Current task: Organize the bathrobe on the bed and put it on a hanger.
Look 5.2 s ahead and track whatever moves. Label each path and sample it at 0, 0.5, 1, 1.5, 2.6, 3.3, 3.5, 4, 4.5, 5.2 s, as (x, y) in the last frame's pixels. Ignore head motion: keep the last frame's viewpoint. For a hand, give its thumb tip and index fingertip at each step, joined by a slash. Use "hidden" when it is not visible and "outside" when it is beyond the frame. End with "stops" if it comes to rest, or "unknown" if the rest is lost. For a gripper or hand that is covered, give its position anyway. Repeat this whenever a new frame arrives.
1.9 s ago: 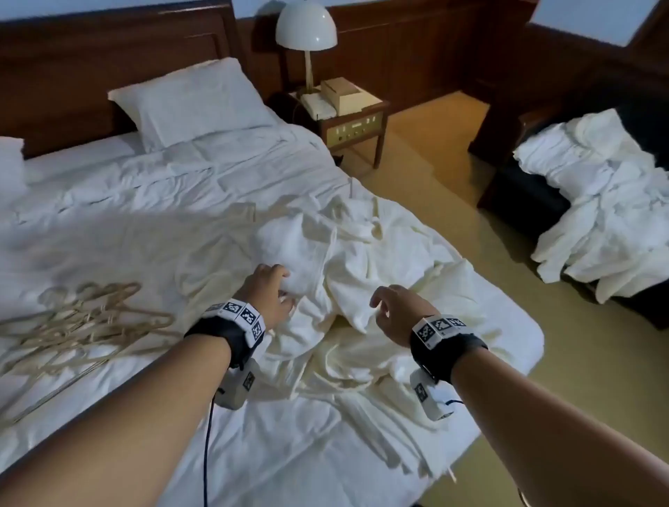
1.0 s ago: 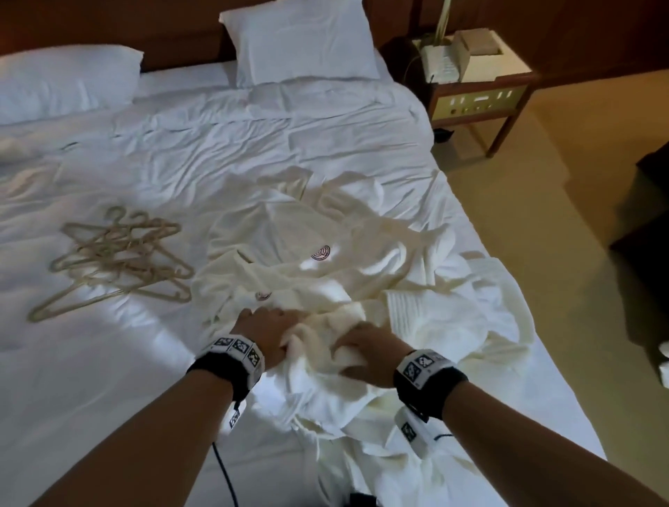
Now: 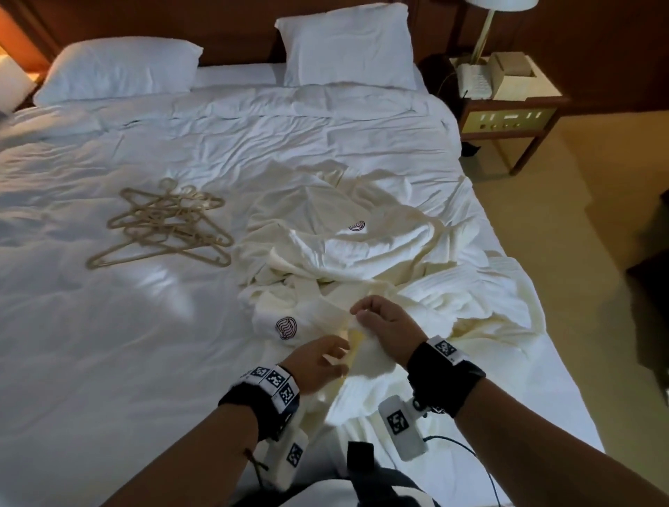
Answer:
white bathrobe: (340, 350) (331, 372) (289, 381) (298, 441) (239, 364) outside outside (82, 402) (137, 389) (99, 409)
left hand: (345, 371)/(350, 351) (323, 347)/(315, 371) (253, 360)/(266, 371) (278, 414)/(327, 405) (151, 322)/(155, 332) outside outside outside/(2, 403) (131, 406)/(129, 345) (5, 438)/(21, 424)
right hand: (357, 315)/(350, 315) (368, 348)/(369, 315) (266, 418)/(275, 395) outside (342, 329)/(343, 322) outside outside (85, 412)/(117, 374) (214, 440)/(234, 404) (128, 419)/(140, 376)

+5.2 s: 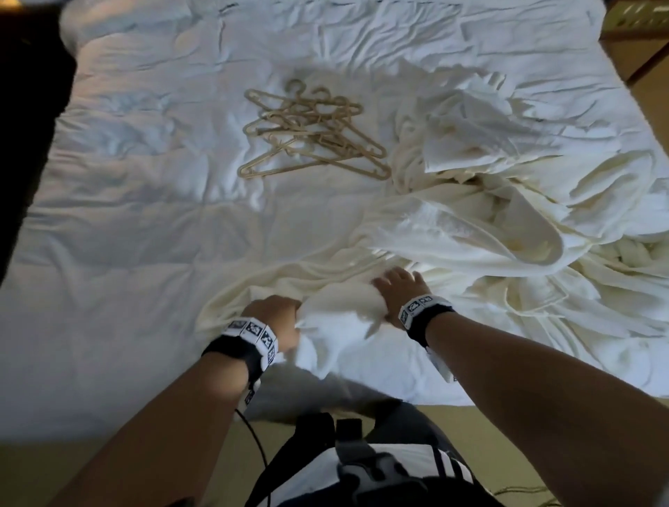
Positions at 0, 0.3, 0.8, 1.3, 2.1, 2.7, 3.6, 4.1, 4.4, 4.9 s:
white bathrobe: (334, 308) (245, 296) (255, 294) (269, 296) (236, 310) (342, 296) (370, 287) (322, 285) stops
left hand: (299, 327)/(298, 317) (157, 295)/(154, 286) (198, 325)/(206, 293) (313, 295)/(320, 258) (82, 317)/(81, 315) (285, 267)/(276, 247) (327, 274)/(326, 259) (233, 236)/(235, 226) (249, 214)/(251, 206) (277, 249)/(258, 229)
right hand: (382, 316)/(375, 279) (267, 281)/(266, 267) (316, 313)/(317, 273) (405, 333)/(408, 296) (331, 271)/(327, 245) (429, 238)/(424, 233) (444, 258)/(433, 248) (346, 211)/(342, 206) (348, 184)/(351, 174) (357, 202)/(368, 206)

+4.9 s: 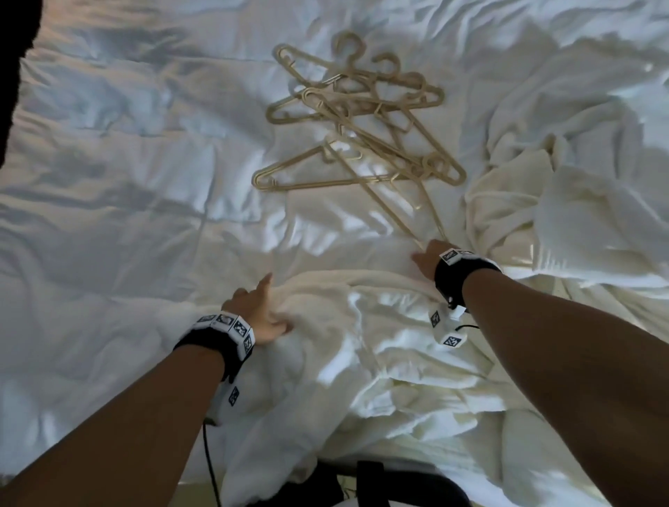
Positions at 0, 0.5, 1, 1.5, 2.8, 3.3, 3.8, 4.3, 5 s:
white bathrobe: (350, 366) (334, 372) (313, 439) (320, 450) (337, 423) (377, 452) (334, 470) (327, 493) (312, 464)
beige plastic hanger: (395, 193) (432, 229) (351, 358) (235, 378) (210, 325) (305, 330) (186, 329) (178, 345) (220, 354)
left hand: (293, 322)/(271, 278) (272, 370)/(271, 365) (271, 498)/(249, 502) (199, 413)/(208, 406) (172, 383)/(202, 368) (256, 388)/(289, 386) (141, 391)/(165, 370) (138, 409)/(169, 384) (148, 414)/(177, 414)
right hand: (413, 252)/(426, 255) (462, 311)/(445, 301) (380, 418)/(365, 420) (252, 465)/(239, 475) (421, 426)/(443, 427) (486, 503)/(474, 474) (398, 490)/(422, 426) outside (351, 459)/(372, 439)

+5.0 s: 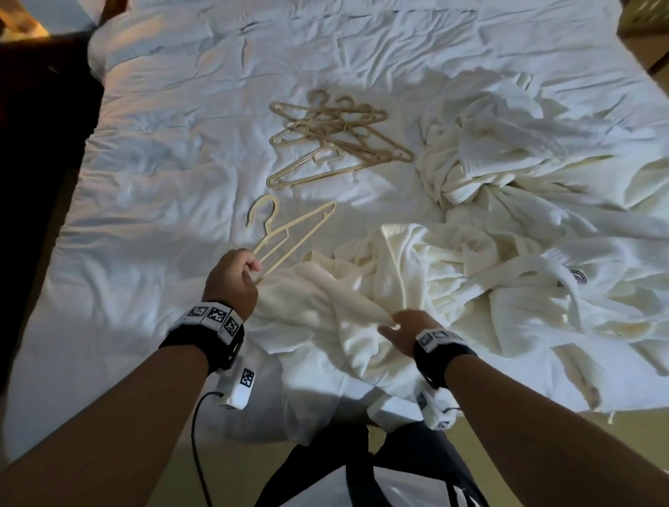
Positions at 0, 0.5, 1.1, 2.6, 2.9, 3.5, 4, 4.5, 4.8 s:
white bathrobe: (350, 319) (408, 323) (403, 309) (554, 270) (434, 217) (245, 278) (265, 267) (289, 264) (311, 285)
beige plastic hanger: (274, 249) (395, 257) (491, 249) (641, 160) outside (235, 53) (339, 164) (371, 90) (343, 99)
left hand: (238, 271)/(257, 268) (353, 243)/(371, 248) (366, 310)/(379, 303) (530, 182)/(512, 184) (306, 66)/(283, 99) (201, 131)/(217, 153) (260, 95)/(266, 126) (187, 170)/(190, 160) (337, 203)/(303, 150)
right hand: (378, 327)/(391, 322) (450, 320)/(488, 289) (495, 277)/(479, 295) (643, 217)/(639, 234) (460, 55)/(465, 76) (286, 119)/(288, 118) (329, 225)/(354, 187) (362, 182)/(376, 170) (352, 188)/(366, 177)

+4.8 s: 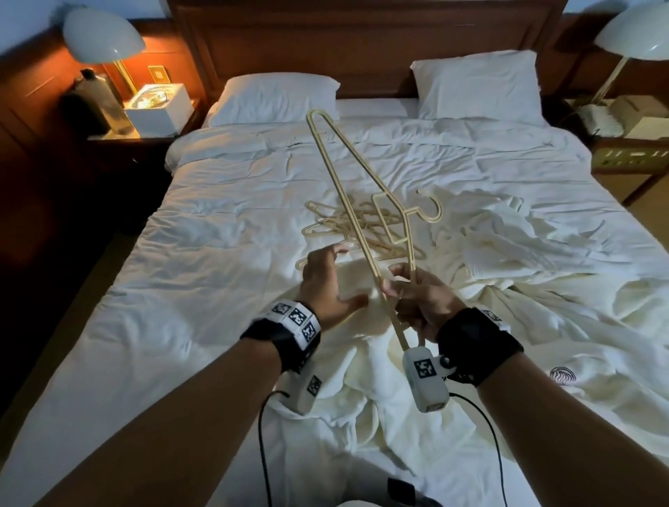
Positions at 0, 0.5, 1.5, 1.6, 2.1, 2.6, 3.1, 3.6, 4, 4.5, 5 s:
white bathrobe: (350, 361) (362, 371) (341, 372) (342, 371) (341, 360) (339, 373) (340, 366) (361, 379) (358, 364) (334, 364) (358, 347)
beige plastic hanger: (382, 225) (445, 290) (410, 349) (409, 346) (404, 329) (398, 315) (392, 333) (389, 307) (380, 302) (370, 296) (372, 238)
left hand: (370, 295)/(346, 252) (378, 353)/(367, 347) (368, 402)/(380, 379) (364, 398)/(371, 380) (364, 384)/(368, 368) (310, 323)/(315, 331) (364, 407)/(390, 398) (385, 347)/(385, 306) (321, 276)/(320, 281) (326, 270)/(318, 288) (293, 271)/(277, 273)
right hand: (384, 286)/(395, 279) (447, 318)/(474, 292) (383, 347)/(397, 343) (386, 366)/(394, 339) (401, 341)/(399, 311) (395, 340)/(394, 311) (377, 348)/(374, 349) (393, 345)/(385, 342) (446, 350)/(436, 348) (348, 329)/(360, 328) (401, 245)/(400, 271)

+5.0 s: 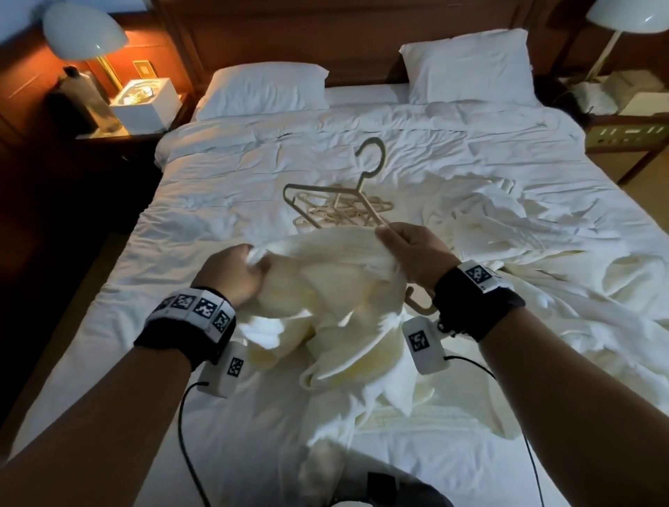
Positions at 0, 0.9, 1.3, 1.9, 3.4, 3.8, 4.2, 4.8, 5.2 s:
white bathrobe: (340, 329) (341, 357) (342, 359) (347, 366) (354, 375) (354, 369) (353, 360) (355, 363) (350, 370)
beige plastic hanger: (350, 220) (408, 202) (397, 308) (364, 339) (353, 361) (330, 410) (309, 410) (286, 369) (286, 367)
left hand: (274, 257)/(259, 260) (302, 281)/(296, 297) (289, 291)/(294, 293) (332, 273)/(328, 282) (334, 328)/(338, 323) (344, 377)/(337, 390) (339, 372)/(325, 385) (330, 382)/(309, 378) (337, 374)/(316, 371)
right hand: (379, 226)/(380, 253) (435, 240)/(422, 233) (430, 280)/(449, 303) (385, 315)/(418, 329) (383, 344)/(409, 371) (398, 384)/(411, 381) (393, 356)/(402, 356) (381, 349)/(385, 344) (370, 337)/(374, 341)

